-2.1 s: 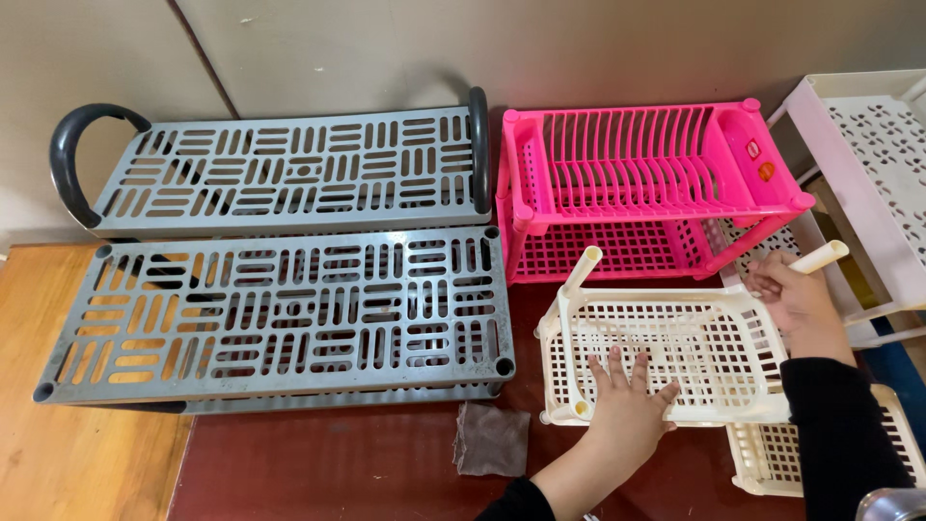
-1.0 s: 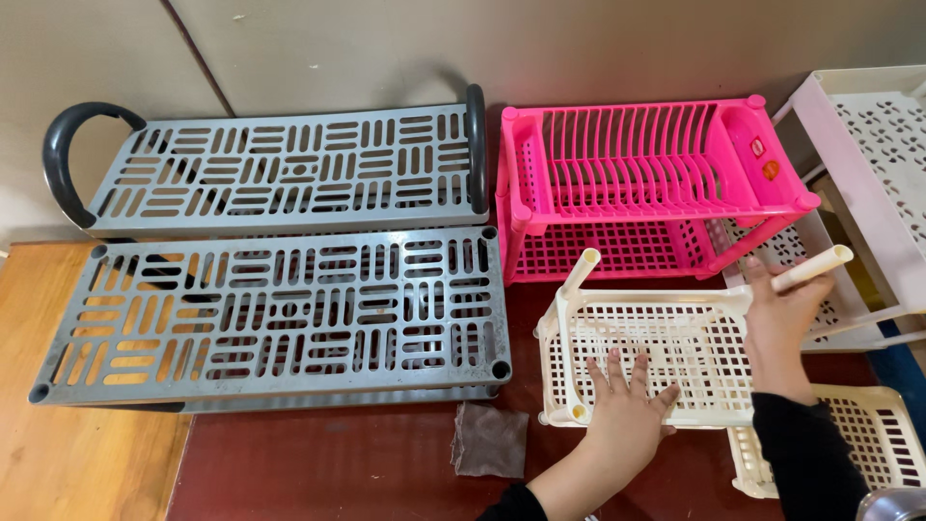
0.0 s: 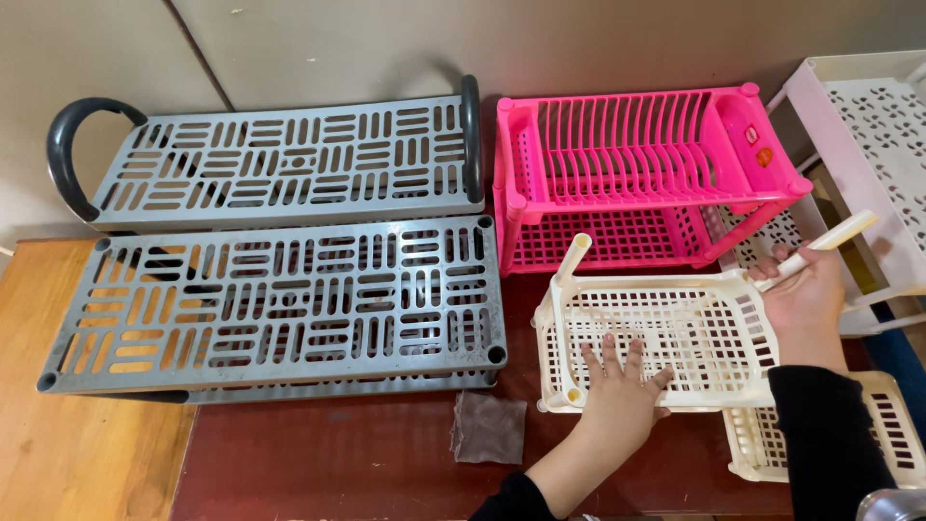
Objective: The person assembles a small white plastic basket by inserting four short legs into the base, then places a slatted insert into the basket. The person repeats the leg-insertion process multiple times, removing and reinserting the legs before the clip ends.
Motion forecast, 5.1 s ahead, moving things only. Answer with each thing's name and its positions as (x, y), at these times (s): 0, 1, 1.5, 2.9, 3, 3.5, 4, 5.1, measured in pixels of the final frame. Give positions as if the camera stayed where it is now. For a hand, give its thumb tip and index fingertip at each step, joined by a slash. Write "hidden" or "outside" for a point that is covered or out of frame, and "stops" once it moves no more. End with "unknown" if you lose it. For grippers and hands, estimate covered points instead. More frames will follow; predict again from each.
cream plastic tube leg: (815, 250) (759, 428) stops
left hand: (666, 412)/(667, 368) (676, 392)/(654, 377) (665, 384)/(643, 343) (578, 247)/(567, 268) (582, 250)/(568, 270) (582, 248)/(569, 268) (579, 247)/(567, 267) (577, 224)/(569, 253)
right hand: (801, 249)/(803, 250) (759, 423)/(772, 411) (720, 354)/(717, 333) (575, 366)/(583, 311) (575, 366)/(583, 312) (574, 364)/(581, 308) (572, 363)/(578, 305) (576, 363)/(584, 311)

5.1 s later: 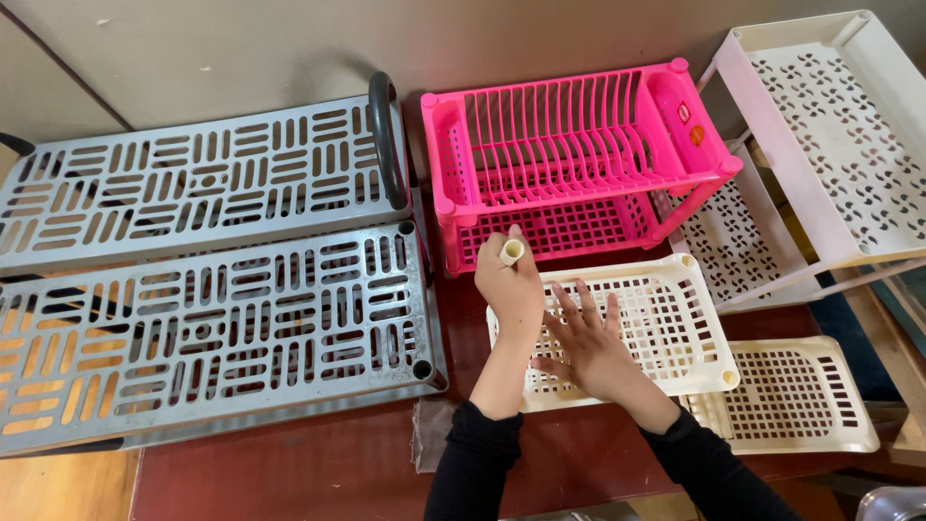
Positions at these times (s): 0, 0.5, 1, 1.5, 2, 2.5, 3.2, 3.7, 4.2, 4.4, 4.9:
cream plastic tube leg: (511, 259) (513, 267) (667, 330) (800, 379) (762, 403) (758, 402) (761, 402) (747, 404) (733, 410) stops
left hand: (519, 226)/(515, 257) (531, 277)/(517, 266) (685, 352)/(662, 326) (716, 392)/(672, 332) (714, 391)/(673, 334) (715, 391)/(672, 334) (717, 391)/(671, 334) (719, 393)/(672, 336) (684, 383)/(681, 356) (583, 394)/(570, 371) (515, 405)/(526, 374)
right hand: (537, 364)/(542, 308) (572, 330)/(599, 271) (673, 372)/(668, 336) (794, 385)/(806, 357) (753, 408)/(764, 384) (750, 409)/(762, 385) (751, 408)/(764, 384) (736, 413)/(748, 388) (756, 374)/(757, 350) (674, 413)/(685, 369) (589, 407)/(560, 352)

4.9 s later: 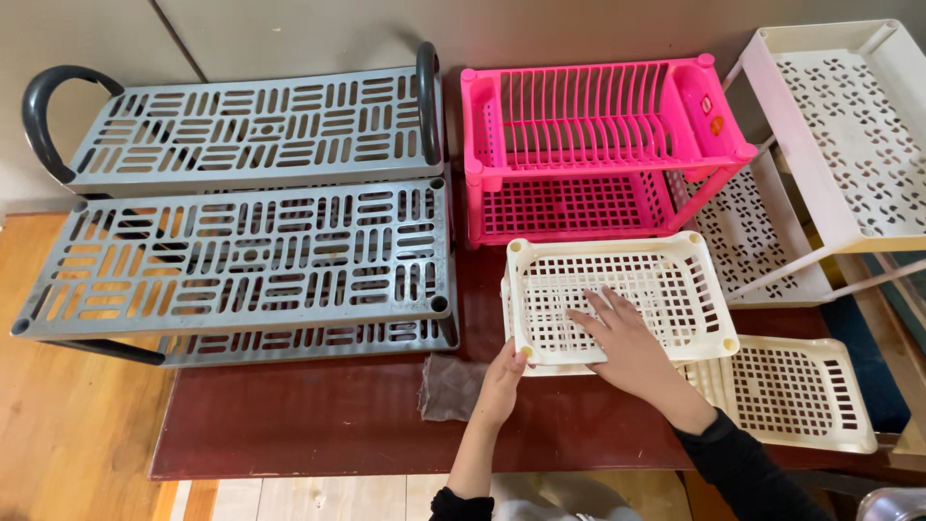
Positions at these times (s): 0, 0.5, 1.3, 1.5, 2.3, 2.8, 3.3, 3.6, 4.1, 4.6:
cream lattice tray with corner sockets: (618, 300) (617, 305) (620, 303) (620, 302) (624, 315) (625, 317) (627, 303) (623, 314) (608, 314) (601, 312)
left hand: (519, 352)/(532, 332) (512, 358)/(540, 354) (496, 303)/(512, 293) (495, 267)/(499, 252) (509, 261)/(533, 269) (511, 261)/(531, 272) (565, 298)/(547, 256) (661, 382)/(656, 331) (670, 377)/(660, 368) (675, 375)/(666, 370)
right hand: (588, 364)/(565, 309) (584, 363)/(571, 315) (594, 366)/(568, 312) (593, 367)/(566, 313) (593, 372)/(573, 315) (596, 373)/(572, 316) (741, 323)/(746, 306) (748, 348)/(716, 334) (735, 362)/(687, 343) (736, 356)/(677, 348)

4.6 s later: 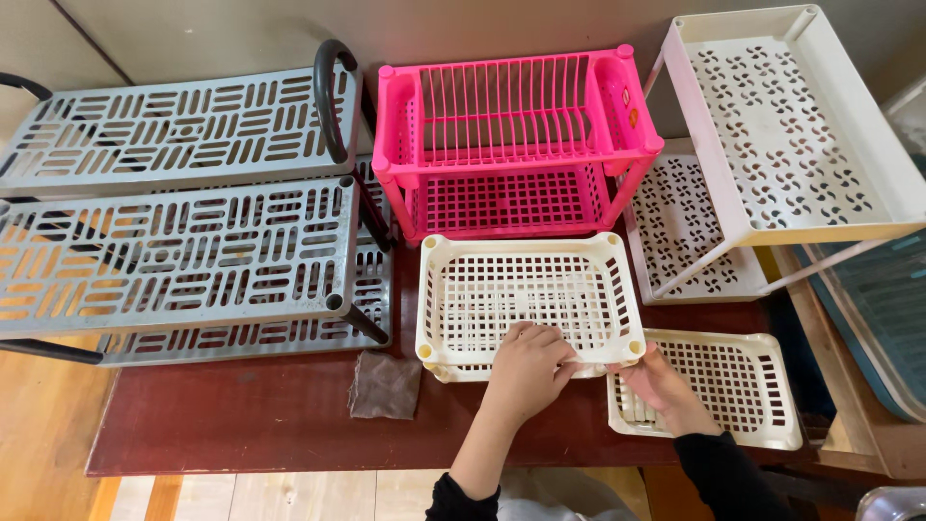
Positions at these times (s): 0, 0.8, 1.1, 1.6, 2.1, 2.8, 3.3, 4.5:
cream lattice tray with corner sockets: (528, 302) (528, 303) (530, 295) (531, 286) (532, 282) (529, 279) (534, 293) (612, 322)
left hand: (576, 365)/(567, 359) (578, 367)/(567, 360) (578, 359)/(567, 353) (579, 345)/(569, 339) (581, 339)/(568, 335) (572, 338)/(561, 337) (568, 343)/(556, 339) (558, 333)/(549, 293)
right hand: (654, 344)/(606, 337) (626, 249)/(609, 236) (619, 257)/(607, 252) (610, 260)/(596, 261) (610, 261)/(597, 263) (612, 255)/(599, 258) (614, 247)/(599, 250) (708, 313)/(718, 277)

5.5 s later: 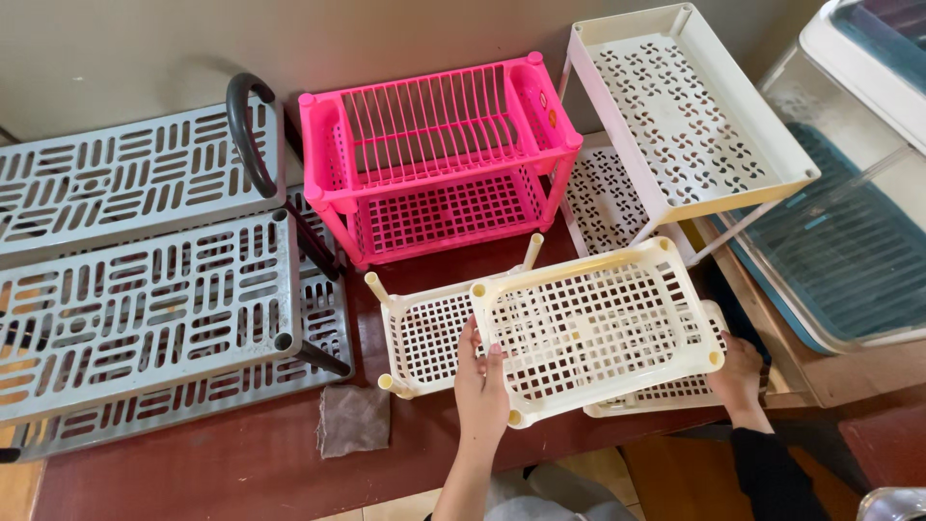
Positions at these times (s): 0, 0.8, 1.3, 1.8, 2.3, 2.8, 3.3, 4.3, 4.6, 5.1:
cream lattice tray with corner sockets: (596, 331) (514, 300) (504, 304) (561, 349) (537, 335) (540, 327) (550, 338) (669, 369) (687, 369) (650, 363)
cream lattice tray with capped corners: (663, 369) (676, 373) (687, 351) (582, 339) (542, 325) (536, 318) (546, 327) (667, 360) (687, 362) (650, 358)
left hand: (496, 348)/(474, 318) (430, 342)/(411, 316) (435, 349)/(410, 321) (455, 370)/(440, 338) (435, 363)/(429, 330) (420, 344)/(426, 316) (454, 337)/(436, 313) (606, 376)/(569, 334) (631, 389)/(602, 334) (581, 377)/(566, 353)
right hand: (704, 344)/(716, 323) (749, 326)/(745, 310) (780, 308)/(781, 285) (683, 281)/(679, 248) (645, 278)/(648, 244) (646, 292)/(649, 255) (654, 317)/(663, 292) (766, 326)/(774, 308) (764, 325)/(768, 312) (719, 335)/(720, 310)

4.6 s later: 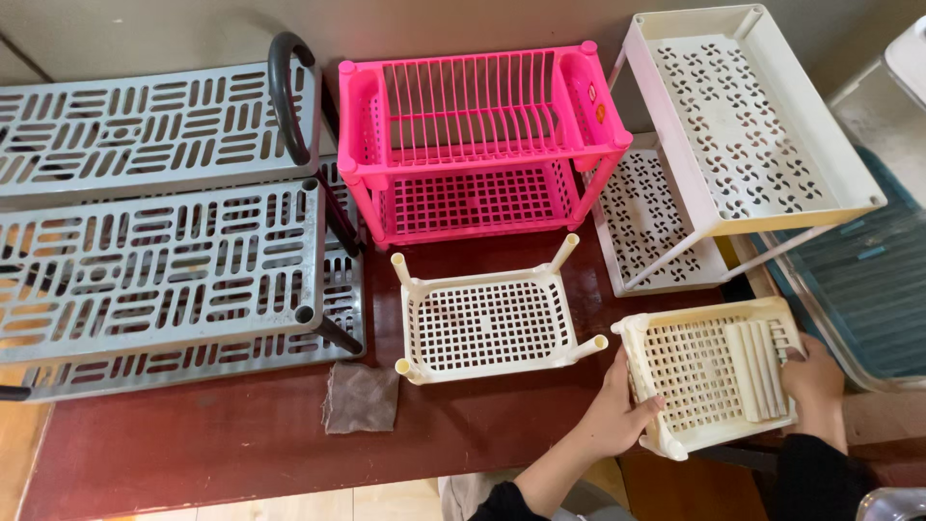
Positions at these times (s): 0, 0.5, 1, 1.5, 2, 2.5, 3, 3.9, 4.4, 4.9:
cream lattice tray with corner sockets: (712, 384) (670, 373) (664, 371) hidden hidden hidden hidden hidden hidden hidden
cream lattice tray with capped corners: (715, 376) (671, 367) stops
left hand: (660, 400)/(632, 341) (599, 380)/(585, 354) (610, 386)/(596, 360) (527, 362)/(516, 339) (529, 371)/(516, 342) stops
right hand: (792, 346)/(797, 333) (743, 351)/(746, 326) (730, 354)/(740, 324) (597, 360)/(595, 320) (560, 351)/(564, 342) (561, 350)/(565, 350) (562, 353)/(565, 347) (567, 352)/(571, 353) (574, 358)/(578, 350) (565, 353)/(568, 349)

